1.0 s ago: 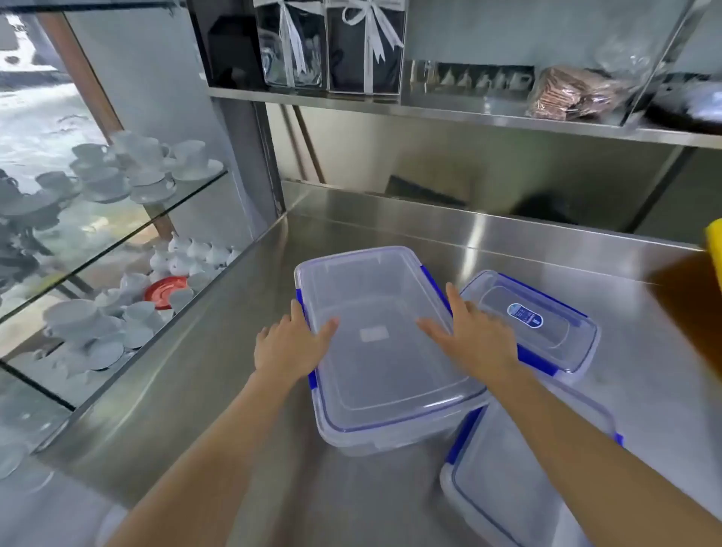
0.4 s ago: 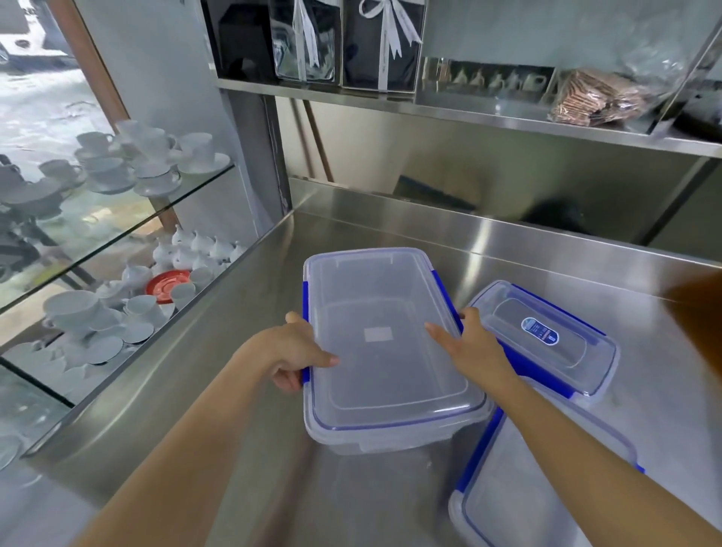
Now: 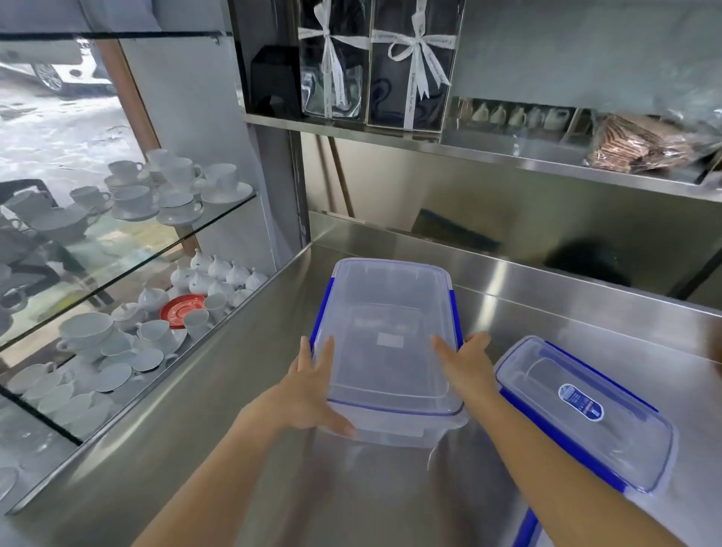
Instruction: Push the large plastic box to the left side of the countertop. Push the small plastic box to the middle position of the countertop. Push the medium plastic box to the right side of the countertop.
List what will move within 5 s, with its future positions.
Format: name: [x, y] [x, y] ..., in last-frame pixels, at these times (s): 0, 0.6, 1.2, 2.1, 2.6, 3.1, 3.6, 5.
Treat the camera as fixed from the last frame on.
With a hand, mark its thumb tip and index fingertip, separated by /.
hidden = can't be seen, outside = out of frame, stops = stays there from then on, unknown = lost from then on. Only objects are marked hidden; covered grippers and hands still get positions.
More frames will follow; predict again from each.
large clear plastic box with blue clips: [389, 344] [372, 291] [363, 286] stops
small clear plastic box with blue label: [584, 413] [584, 413] [584, 413] [558, 393] [518, 350] [492, 311] stops
medium clear plastic box with blue clips: [536, 533] [536, 533] [536, 533] [536, 533] [536, 533] [536, 533] [536, 533] [557, 507]
left hand: [358, 431]/[332, 329] [328, 335]/[329, 280] [321, 327]/[331, 267] [523, 390]/[512, 386] [510, 397]/[492, 339] [478, 336]/[460, 300] [487, 346]/[465, 308] [568, 504]/[551, 514]
right hand: [430, 334]/[458, 337] [384, 351]/[415, 287] [415, 338]/[442, 289] [581, 389]/[606, 389] [526, 402]/[546, 344] [498, 349]/[516, 320] [509, 348]/[524, 329] outside/[673, 521]

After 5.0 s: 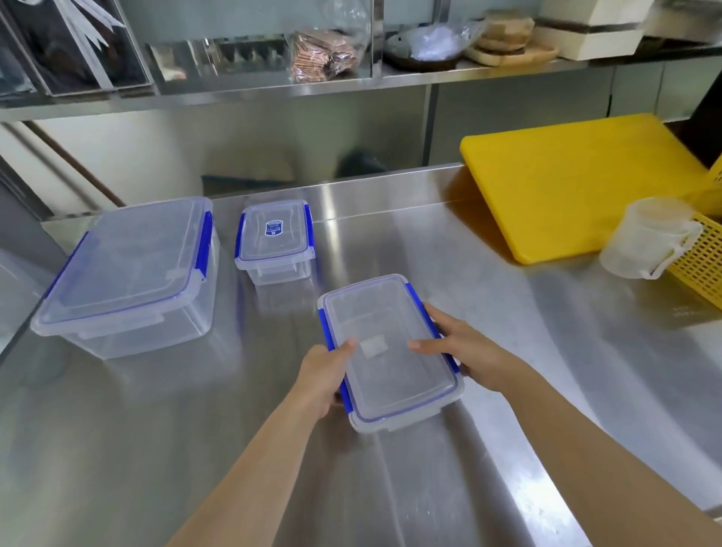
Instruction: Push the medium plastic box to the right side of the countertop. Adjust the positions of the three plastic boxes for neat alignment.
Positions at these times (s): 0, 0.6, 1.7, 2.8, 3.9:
small clear plastic box with blue label: [275, 239] [275, 239] [275, 239] [280, 230] [288, 228]
medium clear plastic box with blue clips: [387, 351] [393, 274] [370, 229] [429, 213] [429, 213]
left hand: [354, 337]/[353, 352] [387, 284]/[367, 266] [362, 233]/[344, 225] [285, 219]/[262, 215] [275, 230]/[244, 235]
right hand: [406, 345]/[402, 306] [414, 263]/[434, 252] [387, 222]/[400, 213] [366, 207]/[377, 191] [304, 228]/[319, 217]

